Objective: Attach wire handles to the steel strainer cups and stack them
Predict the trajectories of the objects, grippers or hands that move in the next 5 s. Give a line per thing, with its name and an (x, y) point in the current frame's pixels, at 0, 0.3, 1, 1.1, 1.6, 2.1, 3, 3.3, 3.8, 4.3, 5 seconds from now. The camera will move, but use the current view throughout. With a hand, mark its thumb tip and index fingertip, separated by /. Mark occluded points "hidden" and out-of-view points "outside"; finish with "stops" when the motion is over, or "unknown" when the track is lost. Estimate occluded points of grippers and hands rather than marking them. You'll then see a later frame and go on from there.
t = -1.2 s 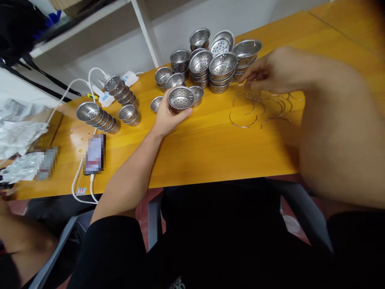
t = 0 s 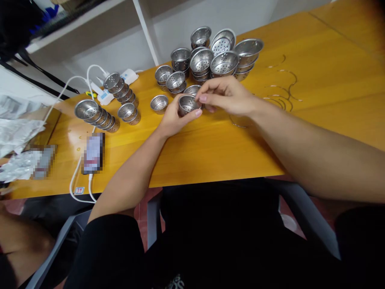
steel strainer cup: (188, 105) (189, 105) (186, 102) (186, 102) (185, 102) (196, 83) (192, 97) (192, 95) (195, 85) stops
steel strainer cup: (159, 104) (159, 104) (159, 104) (159, 104) (159, 104) (159, 104) (159, 104) (159, 104) (159, 104) (160, 104) (171, 93)
curved wire handle: (242, 125) (242, 125) (242, 125) (242, 125) (242, 125) (242, 125) (242, 125) (242, 125) (242, 125) (242, 125) (234, 118)
left hand: (199, 116)/(194, 98) (200, 119)/(194, 97) (196, 114)/(189, 92) (196, 113)/(187, 92) (197, 112)/(188, 92) (197, 118)/(191, 96) (193, 113)/(185, 93) (188, 109)/(182, 102) (187, 106)/(183, 103) (171, 108)/(153, 91) (184, 104)/(165, 81)
right hand: (190, 105)/(197, 102) (192, 110)/(202, 104) (190, 106)/(195, 98) (191, 106)/(194, 102) (191, 118)/(184, 110) (195, 100)/(200, 94) (192, 111)/(193, 105) (192, 109)/(192, 93) (192, 116)/(191, 111) (221, 110)/(219, 112) (240, 122)/(247, 123)

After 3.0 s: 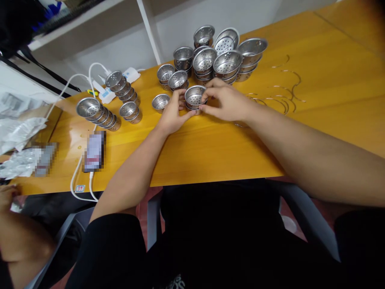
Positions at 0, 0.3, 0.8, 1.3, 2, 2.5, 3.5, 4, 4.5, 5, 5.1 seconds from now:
steel strainer cup: (195, 96) (195, 94) (198, 84) stops
steel strainer cup: (161, 103) (161, 103) (161, 103) (162, 103) (174, 92) (169, 93) (186, 102) (190, 104) (194, 106) (197, 108) (197, 109)
curved wire handle: hidden hidden hidden (242, 125) (236, 118) (230, 112) (210, 97) (206, 98) (201, 101) (201, 105) (200, 105)
left hand: (195, 113)/(187, 92) (189, 108)/(184, 101) (189, 106)/(185, 103) (172, 107)/(155, 90) (186, 104)/(167, 80) (183, 102)/(161, 83) (201, 115)/(187, 91) (201, 115)/(188, 94) (204, 119)/(194, 95) (208, 128)/(198, 99) (208, 126)/(198, 100)
right hand: (194, 111)/(195, 104) (194, 108)/(194, 92) (194, 116)/(193, 111) (223, 110)/(221, 111) (243, 122)/(250, 124) (232, 108)/(234, 108) (195, 87)/(201, 89) (195, 89)/(200, 93) (189, 98)/(194, 97) (186, 103)/(195, 98) (186, 102)/(193, 98)

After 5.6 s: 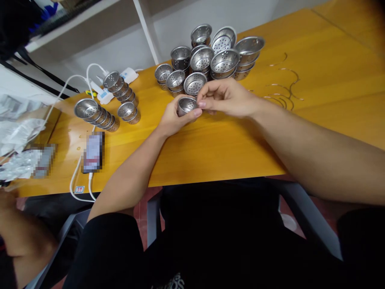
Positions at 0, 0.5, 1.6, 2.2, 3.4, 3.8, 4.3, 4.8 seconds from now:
steel strainer cup: (187, 106) (189, 107) (187, 103) (195, 79) (194, 82) (196, 77) stops
steel strainer cup: (126, 110) (126, 110) (126, 110) (126, 110) (126, 110) (126, 110) (126, 110) (150, 102)
left hand: (199, 116)/(195, 102) (204, 122)/(195, 100) (195, 118)/(190, 94) (194, 110)/(183, 90) (189, 103)/(182, 101) (193, 107)/(189, 105) (168, 95)/(155, 84) (163, 108)/(150, 88)
right hand: (193, 108)/(199, 106) (194, 112)/(201, 108) (192, 117)/(190, 111) (193, 93)/(193, 88) (190, 98)/(188, 72) (191, 96)/(193, 79) (191, 103)/(194, 101) (191, 107)/(193, 104)

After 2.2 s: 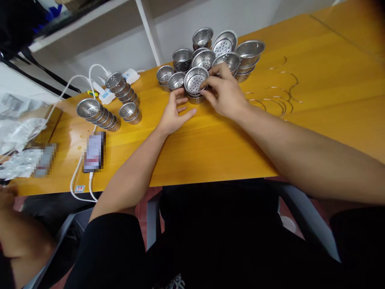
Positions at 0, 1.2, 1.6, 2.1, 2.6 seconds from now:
steel strainer cup: (129, 111) (129, 111) (129, 111) (129, 111) (152, 103)
left hand: (195, 111)/(184, 91) (191, 105)/(184, 102) (194, 108)/(191, 106) (170, 96)/(157, 85) (165, 109)/(152, 89)
right hand: (195, 94)/(194, 90) (192, 100)/(190, 74) (193, 97)/(195, 80) (193, 105)/(195, 102) (193, 108)/(194, 105)

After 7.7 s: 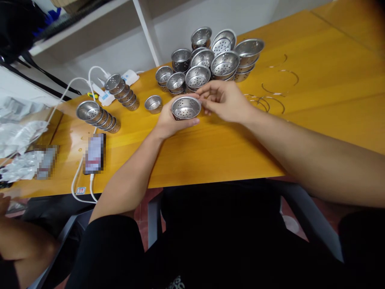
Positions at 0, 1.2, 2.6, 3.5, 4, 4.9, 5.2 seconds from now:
steel strainer cup: (198, 77) (198, 77) (198, 77) (198, 77) (198, 77) (203, 76) (208, 72)
steel strainer cup: (185, 108) (193, 109) (189, 108) (186, 106) (186, 104) (179, 104) (181, 103)
curved wire handle: (198, 101) (199, 103) (195, 110) (192, 106) hidden hidden hidden
left hand: (196, 126)/(196, 97) (203, 129)/(194, 98) (201, 121)/(194, 97) (193, 121)/(186, 95) (196, 116)/(187, 94) (184, 114)/(175, 95) (184, 113)/(172, 95)
right hand: (189, 106)/(195, 101) (190, 103)/(197, 103) (191, 118)/(198, 110) (194, 114)/(186, 109) (192, 116)/(183, 105) (195, 118)/(186, 101) (197, 114)/(190, 99)

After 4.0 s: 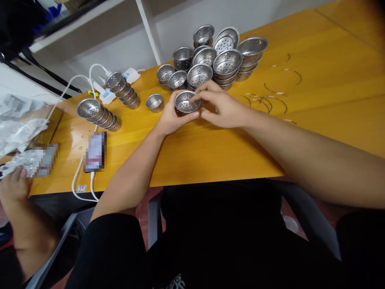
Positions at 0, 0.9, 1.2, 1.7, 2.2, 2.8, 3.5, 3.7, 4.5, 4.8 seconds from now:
steel strainer cup: (200, 76) (204, 74) (210, 71) (217, 67) stops
steel strainer cup: (187, 103) (180, 103) (182, 102) (193, 97) (195, 92) stops
steel strainer cup: (155, 103) (155, 103) (155, 103) (155, 103) (155, 103) (157, 100) (164, 90) (164, 90) (169, 92) (175, 96)
stack of steel strainer cups: (227, 68) (227, 68) (233, 67) (244, 64) stops
stack of steel strainer cups: (251, 56) (251, 56) (256, 54) (263, 45) stops
stack of steel strainer cups: (205, 56) (205, 56) (210, 52) (216, 48) stops
curved wire handle: hidden hidden hidden hidden hidden hidden (243, 97) (243, 97) (234, 109) (224, 108)
left hand: (198, 115)/(188, 93) (185, 113)/(176, 94) (185, 112)/(174, 94) (189, 109)/(187, 106) (181, 102)/(172, 90) (165, 107)/(147, 88) (176, 95)/(158, 81) (177, 96)/(159, 81) (185, 99)/(166, 81) (191, 105)/(172, 85)
right hand: (193, 115)/(184, 104) (196, 117)/(187, 100) (198, 113)/(191, 98) (201, 107)/(202, 106) (200, 111)/(198, 110) (200, 112)/(194, 98) unknown

